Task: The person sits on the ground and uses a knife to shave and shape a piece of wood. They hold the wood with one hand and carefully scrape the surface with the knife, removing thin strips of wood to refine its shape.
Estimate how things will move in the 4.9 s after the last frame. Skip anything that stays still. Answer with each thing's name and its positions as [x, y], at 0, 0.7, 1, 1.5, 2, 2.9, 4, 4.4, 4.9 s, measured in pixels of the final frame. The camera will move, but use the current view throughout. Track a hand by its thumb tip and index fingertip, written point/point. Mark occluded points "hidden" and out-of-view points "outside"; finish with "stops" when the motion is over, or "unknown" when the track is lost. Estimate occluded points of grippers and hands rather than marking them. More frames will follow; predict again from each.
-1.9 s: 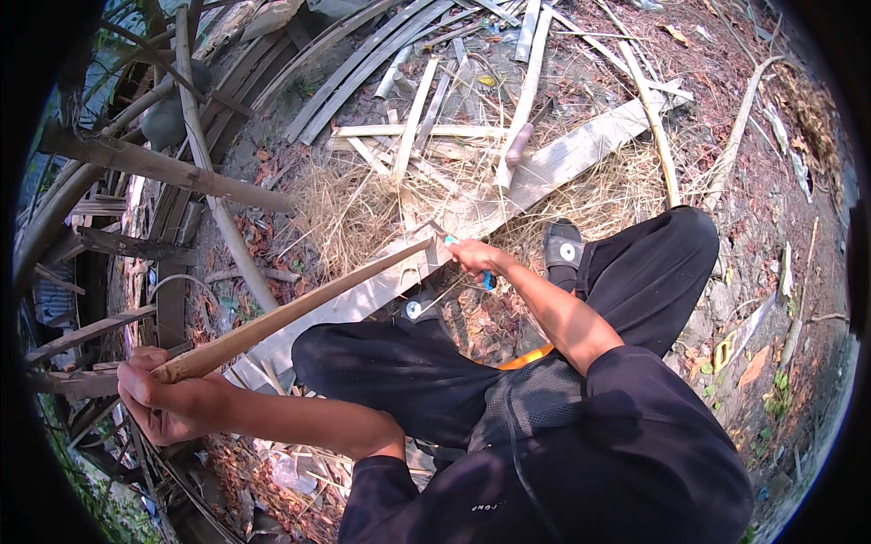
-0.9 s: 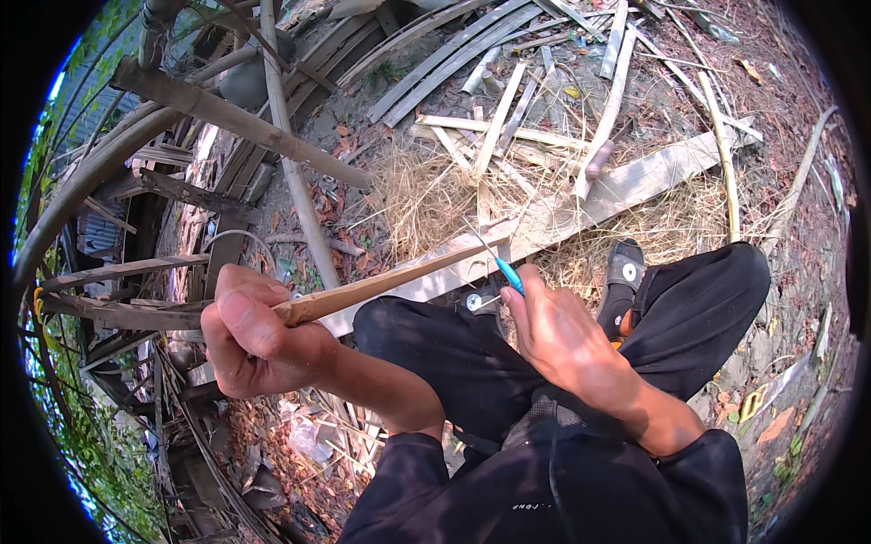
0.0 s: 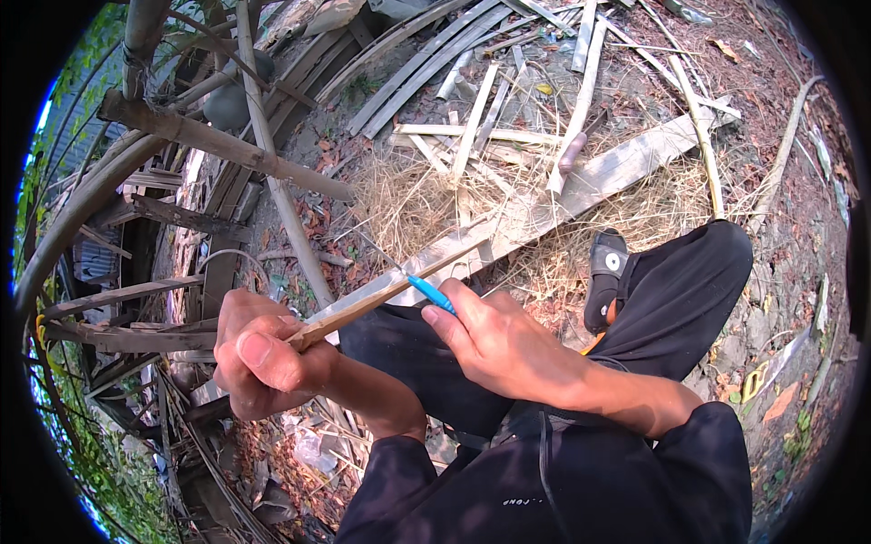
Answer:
long bamboo strip: [382, 295] [373, 286] [368, 278] [364, 278] [374, 274] [382, 266] [360, 284] [359, 298] [376, 302]
blue utility knife: [427, 290] [418, 304] [516, 271] [487, 268] [475, 267] [496, 254] [506, 233] [396, 323] [485, 254]
left hand: [238, 343]/[273, 332] [214, 327]/[254, 326] [197, 331]/[237, 320] [181, 314]/[210, 305] [183, 310]/[218, 304] [180, 292]/[222, 290] [183, 325]/[217, 316] [208, 335]/[261, 341] [237, 338]/[284, 350]
right hand: [436, 318]/[450, 307] [431, 326]/[444, 314] [517, 279]/[528, 284] [491, 279]/[501, 281] [479, 281]/[489, 282] [499, 263]/[509, 260] [507, 236]/[509, 248] [420, 362]/[419, 330] [494, 279]/[508, 277]

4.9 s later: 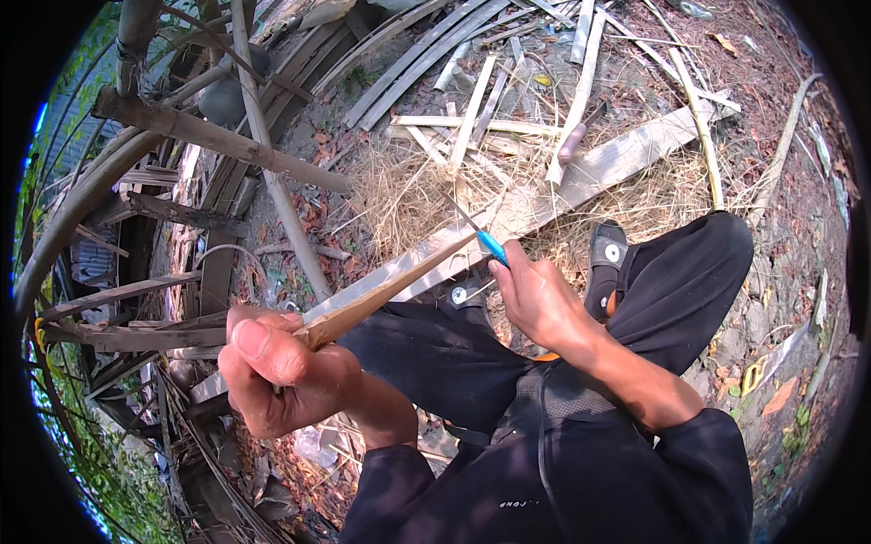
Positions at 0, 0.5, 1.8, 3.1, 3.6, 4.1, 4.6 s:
long bamboo strip: [382, 294] [401, 291] [409, 293] [381, 279] [383, 274] [383, 284] [374, 279]
blue utility knife: [490, 245] [427, 318] [443, 336] [467, 262] [524, 244] [483, 255] [503, 245]
left hand: [235, 335]/[284, 346] [262, 323]/[308, 328] [290, 431]/[283, 384] [221, 325]/[242, 322] [208, 359]/[225, 345] [208, 386]/[231, 375] [203, 364]/[220, 348]
right hand: [500, 270]/[513, 268] [456, 349]/[473, 330] [464, 360]/[477, 348] [480, 274]/[495, 272] [524, 246]/[536, 247] [489, 262]/[496, 253] [503, 251]/[510, 259]

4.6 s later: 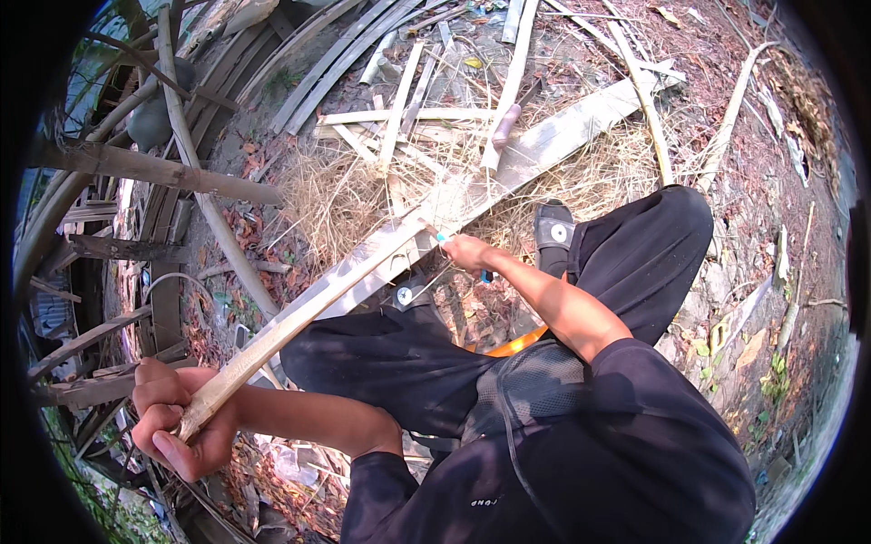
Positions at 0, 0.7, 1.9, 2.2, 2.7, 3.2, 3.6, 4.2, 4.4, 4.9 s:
long bamboo strip: [302, 316] [328, 320] [316, 312] [316, 319] [303, 314] [313, 308] [304, 317] [259, 328] [239, 334] [271, 325]
blue utility knife: [444, 239] [448, 238] [426, 212] [432, 233] [469, 181] [474, 188] stops
machete with wooden handle: [516, 112] [516, 112] [516, 112] [516, 112] [516, 112] [516, 112] [519, 110] [525, 81] [441, 130] [399, 253]
left hand: [158, 437]/[169, 416] [204, 472]/[205, 443] [160, 451]/[181, 438] [165, 459]/[186, 446] [157, 437]/[179, 435] [157, 439]/[181, 442] [160, 447]/[179, 436] [119, 409]/[122, 401] [113, 390]/[130, 391] [135, 420]/[160, 424]
right hand: [444, 248]/[452, 254] [440, 246]/[446, 234] [428, 222]/[437, 225] [439, 247]/[443, 231] [468, 193]/[477, 191] [488, 184]/[496, 186] [515, 114]/[530, 126] [546, 131]/[551, 127] [494, 188]/[497, 183] [463, 278]/[469, 270]

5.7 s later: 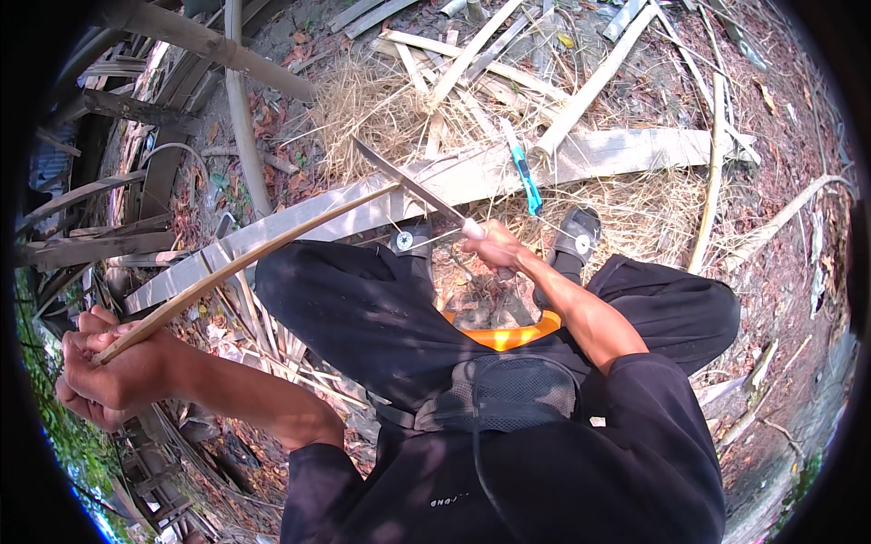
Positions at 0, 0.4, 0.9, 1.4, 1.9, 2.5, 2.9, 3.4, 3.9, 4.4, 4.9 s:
long bamboo strip: [242, 262] [255, 268] [250, 266] [252, 273] [254, 266] [255, 267] [240, 264] [235, 226] [252, 261] [263, 277] [264, 280]
machete with wooden handle: [419, 190] [423, 205] [391, 131] [417, 202] [422, 211] [412, 206] [424, 199] [409, 199] [403, 164] [368, 137] [393, 164]
left hand: [70, 342]/[85, 351] [75, 358]/[87, 367] [79, 357]/[91, 367] [79, 365]/[97, 388] [72, 355]/[91, 374] [72, 348]/[88, 372] [65, 361]/[53, 309] [57, 349]/[104, 306] [53, 377]/[88, 370] [78, 429]/[116, 421] [91, 448]/[120, 428]
right hand: [466, 248]/[473, 252] [479, 252]/[485, 255] [442, 220]/[448, 214] [468, 257]/[472, 255] [473, 261]/[479, 258] [470, 256]/[477, 257] [476, 255]/[481, 248] [457, 259]/[463, 258] [443, 236]/[454, 229] [432, 224]/[437, 230] [454, 222]/[468, 240]

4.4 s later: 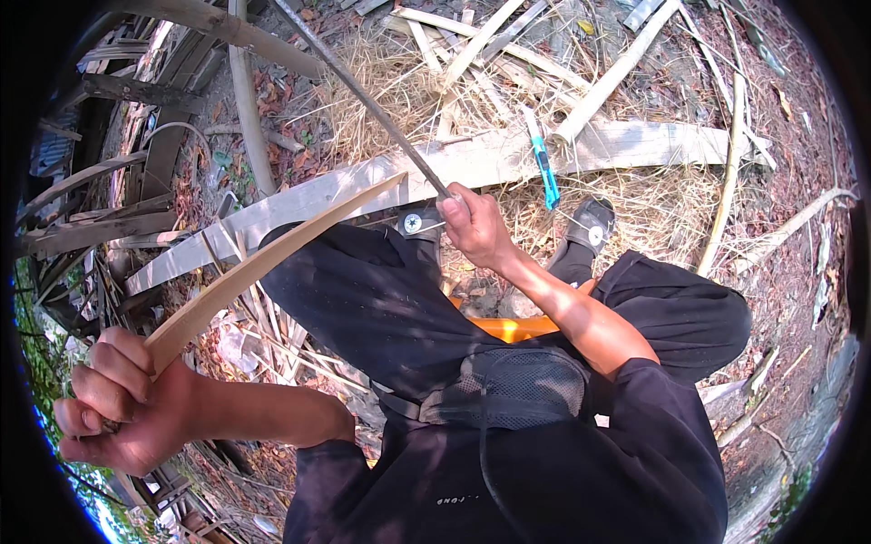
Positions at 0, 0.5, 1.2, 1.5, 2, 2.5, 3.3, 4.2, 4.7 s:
long bamboo strip: [259, 265] [260, 267] [248, 254] [245, 253] [251, 262] [272, 266] [254, 258] [219, 238] [234, 253]
machete with wooden handle: [377, 113] [402, 142] [412, 156] [376, 107] [374, 124] [384, 155] [375, 165] [400, 188] [392, 196]
right hand: [443, 206]/[448, 213] [465, 205]/[479, 224] [465, 209]/[483, 231] [457, 196]/[450, 224] [450, 189]/[466, 227] [448, 207]/[470, 236] [440, 231]/[450, 238] [451, 224]/[477, 254] [447, 234]/[474, 255]

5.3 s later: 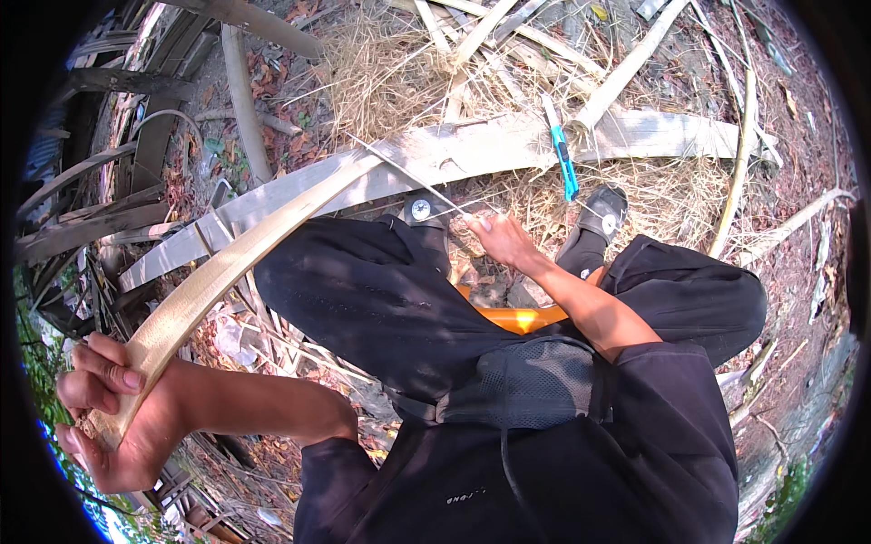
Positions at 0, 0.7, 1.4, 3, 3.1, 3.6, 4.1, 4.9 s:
long bamboo strip: [234, 261] [216, 276] [227, 285] [221, 281] [216, 283] [216, 260] [223, 271] [223, 241]
machete with wooden handle: [412, 177] [395, 183] [409, 189] [362, 171] [398, 196] [408, 112] [323, 119] [376, 116]
left hand: [75, 433]/[101, 423] [67, 420]/[81, 407] [92, 443]/[96, 428] [88, 421]/[91, 417] [88, 418]/[90, 414] [88, 408]/[91, 408] [86, 403]/[94, 418] [58, 349]/[71, 388]
right hand: [471, 224]/[492, 238] [455, 221]/[481, 247] [472, 220]/[495, 248] [443, 228]/[464, 245] [458, 235]/[484, 253] [465, 188]/[477, 213] [422, 207]/[445, 234] [437, 190]/[447, 223]

